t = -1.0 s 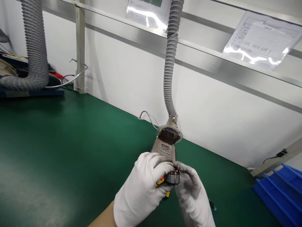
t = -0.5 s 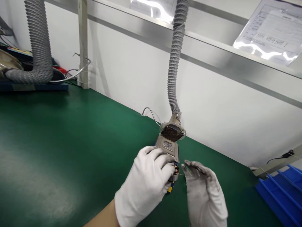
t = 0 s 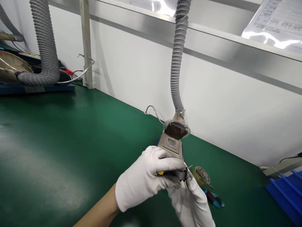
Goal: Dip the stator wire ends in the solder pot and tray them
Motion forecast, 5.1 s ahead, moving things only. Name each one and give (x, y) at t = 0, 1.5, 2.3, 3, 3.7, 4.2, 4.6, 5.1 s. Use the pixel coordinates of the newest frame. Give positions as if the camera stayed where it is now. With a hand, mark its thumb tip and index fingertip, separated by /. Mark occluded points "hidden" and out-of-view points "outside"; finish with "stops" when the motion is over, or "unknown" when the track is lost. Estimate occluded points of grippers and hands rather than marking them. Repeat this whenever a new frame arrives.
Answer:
left hand: (183, 178)/(190, 169) (171, 155)/(173, 154) (185, 179)/(187, 170) (165, 153)/(164, 150) (175, 171)/(177, 170) (172, 172)/(181, 173) (182, 166)/(184, 156) (178, 162)/(177, 155)
right hand: (191, 172)/(184, 159) (190, 169)/(173, 165) (185, 166)/(177, 159) (188, 173)/(171, 163) (191, 178)/(179, 163) (187, 177)/(177, 161) (170, 176)/(173, 178) (174, 177)/(181, 179)

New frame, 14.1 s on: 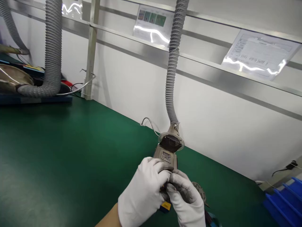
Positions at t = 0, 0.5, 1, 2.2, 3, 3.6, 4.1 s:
left hand: (162, 181)/(173, 178) (159, 178)/(170, 175) (167, 170)/(170, 177) (175, 180)/(176, 183) (175, 179)/(177, 164) (169, 169)/(166, 165) (171, 172)/(171, 172)
right hand: (170, 186)/(170, 179) (168, 184)/(174, 168) (176, 185)/(171, 168) (183, 184)/(172, 171) (166, 184)/(178, 181) (167, 186)/(177, 187) (166, 184)/(169, 184)

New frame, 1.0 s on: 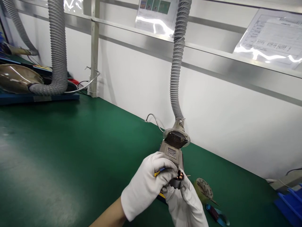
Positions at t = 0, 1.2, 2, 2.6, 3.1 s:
left hand: (173, 167)/(176, 174) (182, 177)/(182, 180) (182, 176)/(183, 161) (175, 165)/(171, 161) (177, 169)/(177, 169)
right hand: (183, 182)/(177, 164) (190, 182)/(178, 167) (172, 180)/(185, 178) (173, 182)/(184, 184) (172, 180)/(175, 181)

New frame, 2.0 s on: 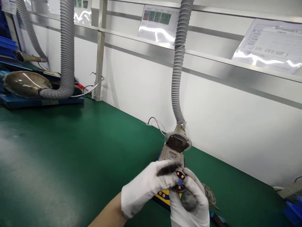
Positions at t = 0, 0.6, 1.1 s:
left hand: (184, 178)/(185, 164) (176, 168)/(173, 164) (179, 171)/(179, 172)
right hand: (174, 184)/(186, 180) (175, 185)/(185, 186) (174, 183)/(177, 183)

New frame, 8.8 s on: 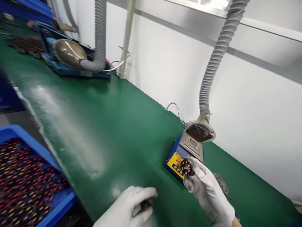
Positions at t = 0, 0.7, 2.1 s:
black stator with copper windings: (186, 167) (12, 208) hidden
right hand: (192, 162)/(186, 158) (111, 198)/(120, 182) (21, 212)/outside

